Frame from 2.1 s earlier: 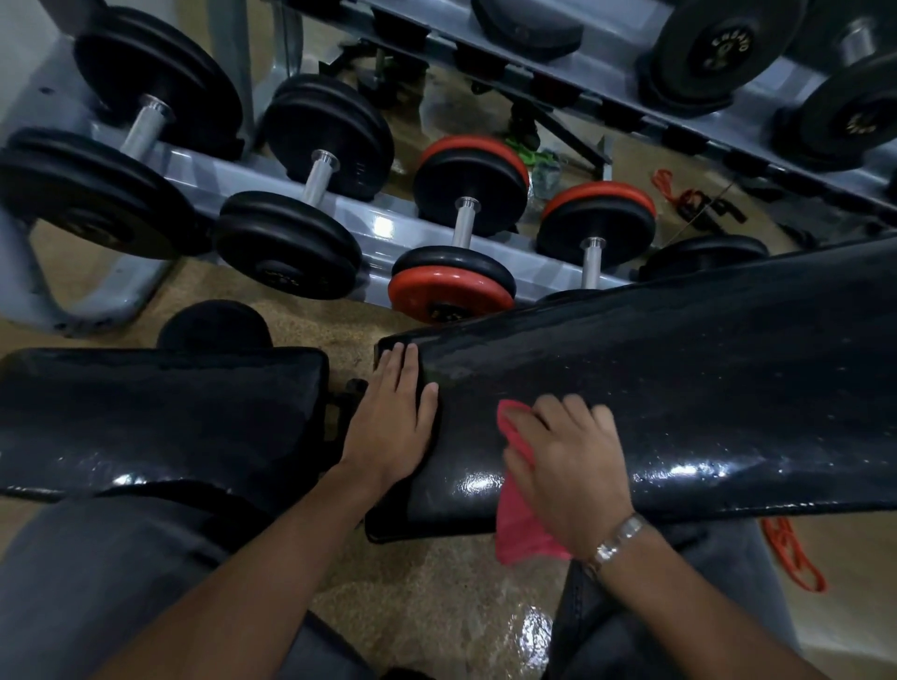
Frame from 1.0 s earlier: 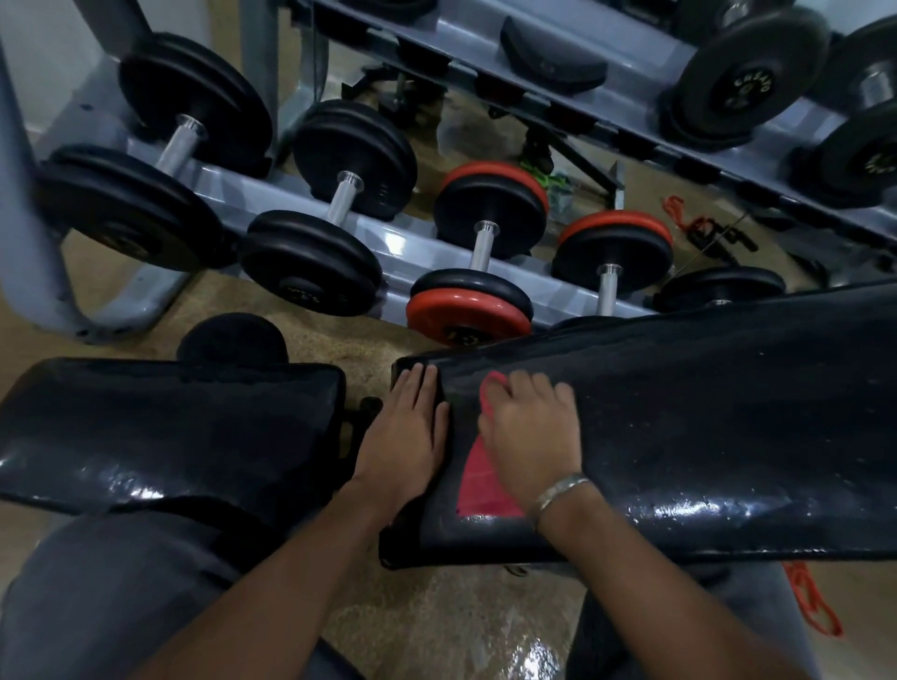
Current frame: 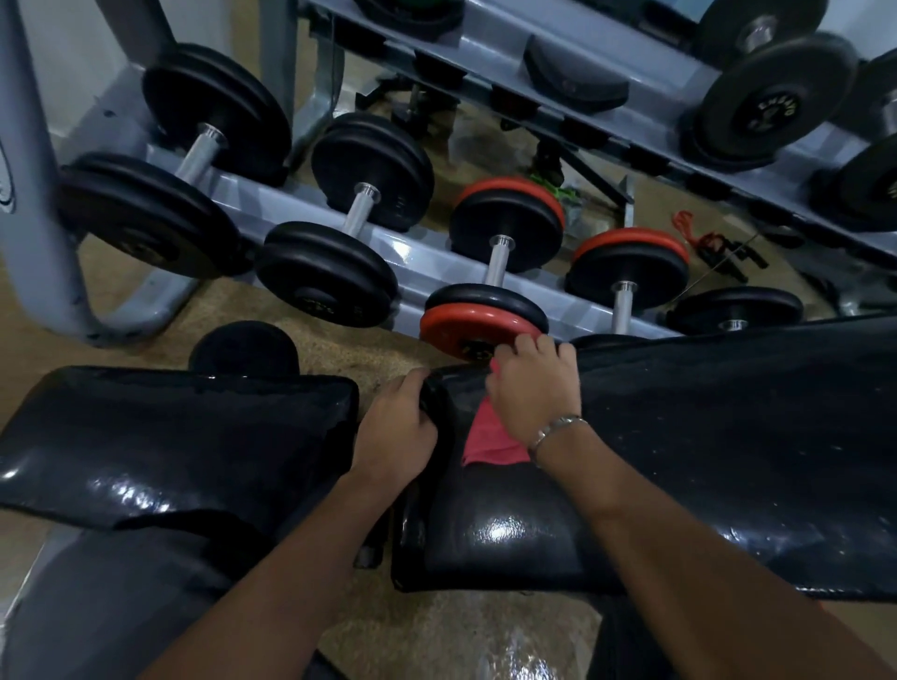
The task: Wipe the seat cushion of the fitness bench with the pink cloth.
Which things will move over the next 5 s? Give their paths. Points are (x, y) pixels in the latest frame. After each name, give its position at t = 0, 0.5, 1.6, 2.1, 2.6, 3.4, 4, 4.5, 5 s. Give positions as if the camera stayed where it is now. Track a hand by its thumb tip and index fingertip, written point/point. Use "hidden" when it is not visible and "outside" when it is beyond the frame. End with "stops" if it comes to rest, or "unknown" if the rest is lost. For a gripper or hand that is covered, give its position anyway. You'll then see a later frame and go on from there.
pink cloth: (489, 428) (463, 435) (545, 566) (589, 555) (561, 546) (562, 453) (543, 430) (528, 423) (601, 551)
left hand: (411, 421)/(426, 374) (415, 411)/(431, 379) (481, 445)/(500, 419) (512, 466)/(526, 437) (509, 473)/(522, 436) (516, 447)/(500, 395) (503, 446)/(499, 397) (496, 453)/(496, 399) (498, 452)/(495, 399)
right hand: (501, 374)/(510, 369) (471, 384)/(480, 368) (540, 525)/(528, 477) (602, 501)/(595, 462) (573, 493)/(578, 463) (576, 408)/(584, 399) (541, 377)/(542, 371) (541, 366)/(543, 359) (621, 492)/(608, 459)

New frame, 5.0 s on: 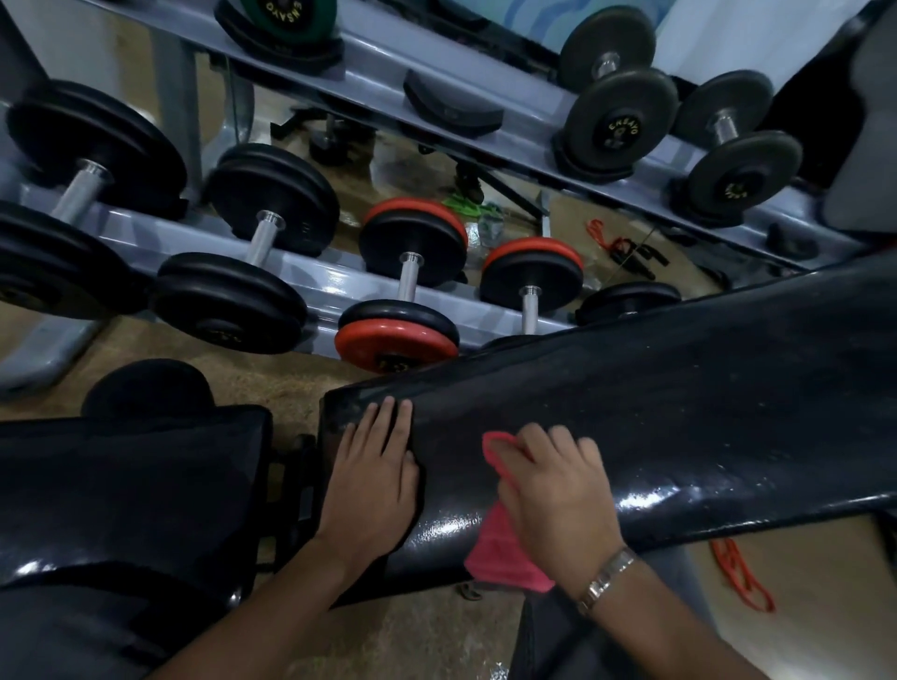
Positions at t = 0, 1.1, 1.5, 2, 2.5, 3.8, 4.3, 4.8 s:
pink cloth: (499, 533) (529, 529) (514, 508) (513, 417) (476, 420) (577, 558) (610, 527) (565, 549)
left hand: (405, 456)/(402, 406) (414, 451)/(404, 405) (411, 453)/(403, 407) (415, 450)/(406, 404) (413, 450)/(405, 402) (513, 400)/(497, 367) stops
right hand: (514, 475)/(500, 447) (539, 469)/(538, 440) (522, 453)/(524, 439) (530, 372)/(537, 369) (474, 361)/(477, 350) (567, 510)/(555, 469) (604, 470)/(594, 435) (558, 482)/(551, 459)

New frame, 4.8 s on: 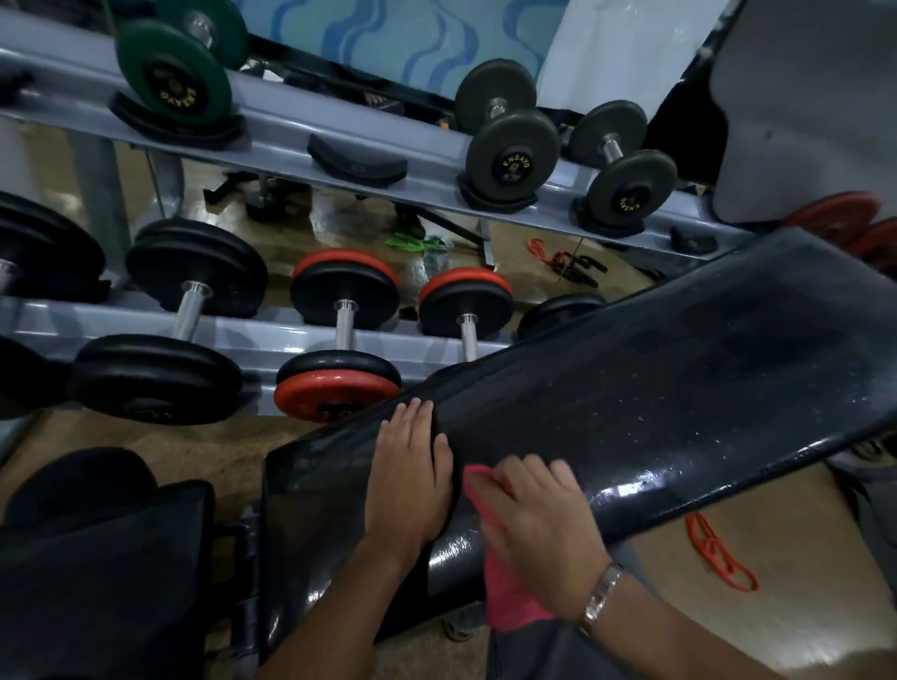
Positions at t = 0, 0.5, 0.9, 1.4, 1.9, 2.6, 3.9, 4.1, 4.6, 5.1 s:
pink cloth: (502, 568) (491, 456) (465, 451) (464, 420) (466, 494) (556, 560) (542, 460) (517, 439) (513, 400) (594, 518)
left hand: (438, 434)/(425, 403) (434, 433)/(426, 396) (435, 439)/(427, 403) (427, 433)/(422, 401) (413, 434)/(409, 396) (442, 442)/(436, 405) (476, 411)/(473, 390) (475, 412)/(473, 393) (468, 410)/(470, 390) (462, 401)/(465, 384)
right hand: (489, 502)/(481, 481) (492, 404)/(500, 394) (460, 405)/(468, 398) (457, 361)/(466, 351) (455, 446)/(456, 429) (539, 497)/(520, 469) (531, 405)/(529, 392) (513, 389)/(516, 379) (508, 344)/(514, 337) (591, 461)/(579, 426)

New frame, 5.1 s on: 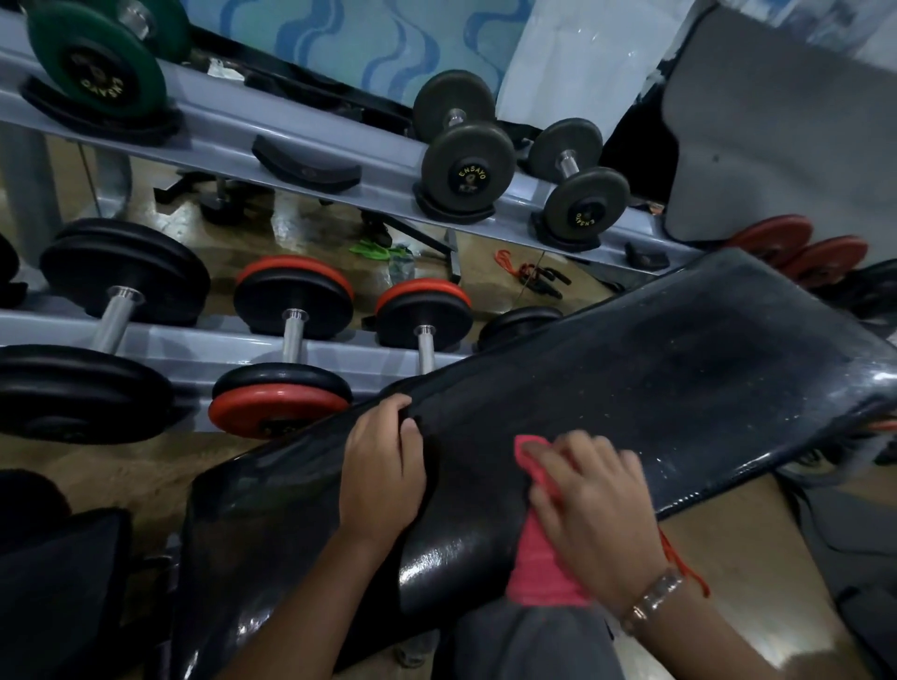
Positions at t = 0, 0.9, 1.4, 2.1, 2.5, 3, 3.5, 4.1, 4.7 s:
pink cloth: (538, 547) (586, 551) (564, 515) (526, 476) (514, 393) (504, 413) (575, 495) (630, 509) (661, 520)
left hand: (405, 422)/(411, 403) (489, 400)/(482, 384) (484, 410)/(477, 384) (484, 411)/(478, 385) (479, 410)/(478, 383) (467, 411)/(470, 385) (465, 414)/(471, 387) (466, 412)/(473, 386) (467, 414)/(478, 389)
right hand: (536, 486)/(525, 448) (572, 488)/(560, 456) (558, 451)/(550, 421) (514, 412)/(513, 397) (504, 336)/(508, 331) (490, 360)/(490, 351) (571, 438)/(564, 410) (622, 446)/(612, 416) (649, 459)/(633, 425)

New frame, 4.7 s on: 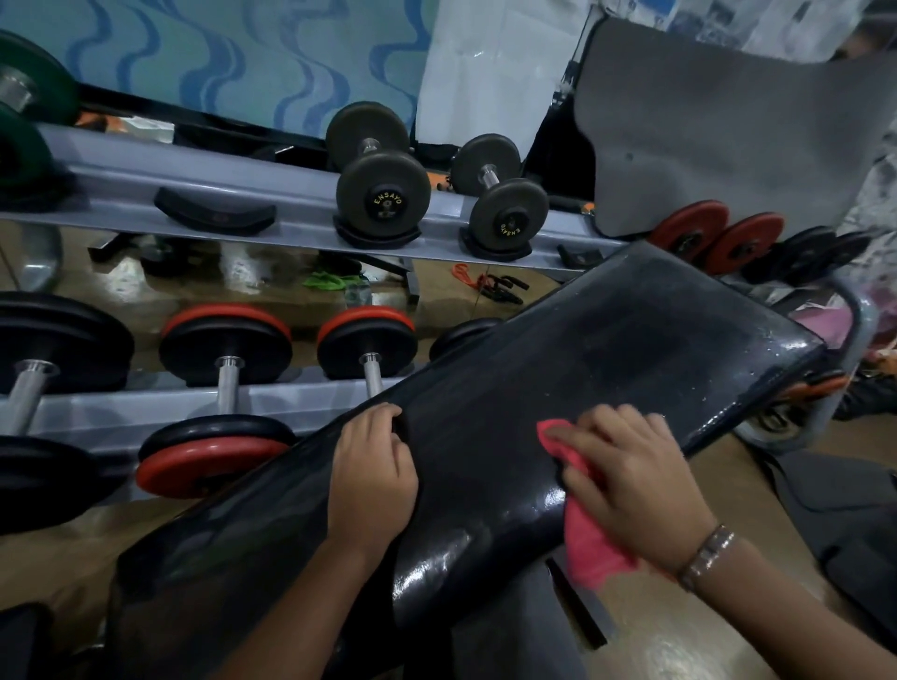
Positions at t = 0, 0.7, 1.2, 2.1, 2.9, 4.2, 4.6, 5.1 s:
pink cloth: (583, 524) (572, 492) (530, 474) (495, 381) (517, 477) (638, 479) (636, 482) (628, 485)
left hand: (392, 443)/(401, 416) (448, 413)/(447, 393) (447, 415)/(446, 394) (446, 415)/(446, 392) (422, 400)/(431, 387) (495, 377)/(490, 353) (506, 371)/(505, 353) (505, 370)/(502, 351)
right hand: (565, 464)/(550, 430) (557, 428)/(548, 402) (516, 410)/(512, 387) (489, 325)/(495, 319) (511, 419)/(508, 398) (625, 412)/(616, 383) (626, 418)/(618, 390) (607, 420)/(592, 396)

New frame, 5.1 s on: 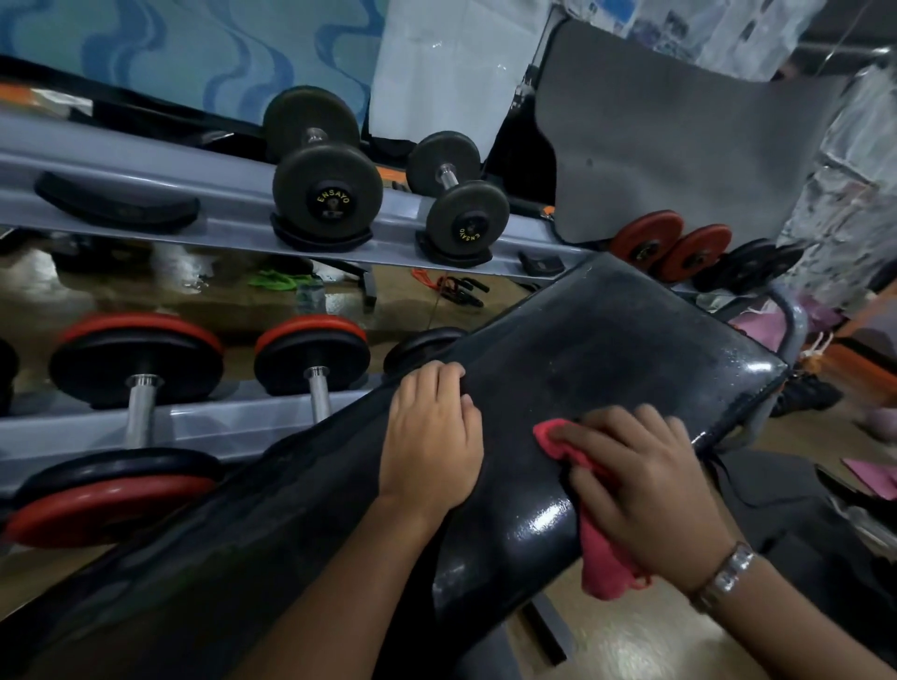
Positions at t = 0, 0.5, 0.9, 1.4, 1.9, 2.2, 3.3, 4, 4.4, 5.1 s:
pink cloth: (598, 536) (572, 476) (546, 458) (525, 385) (489, 391) (527, 452) (665, 478) (634, 427) (598, 417) (555, 380)
left hand: (462, 399)/(459, 376) (461, 400)/(459, 377) (462, 402)/(460, 380) (462, 400)/(459, 378) (459, 402)/(458, 381) (458, 403)/(458, 376) (478, 385)/(487, 357) (499, 373)/(500, 356) stops
right hand: (575, 459)/(558, 430) (556, 404)/(544, 380) (529, 393)/(519, 373) (503, 326)/(505, 318) (445, 339)/(444, 334) (501, 390)/(491, 373) (653, 406)/(638, 377) (622, 359)/(609, 337) (584, 355)/(567, 332) (531, 328)/(524, 321)

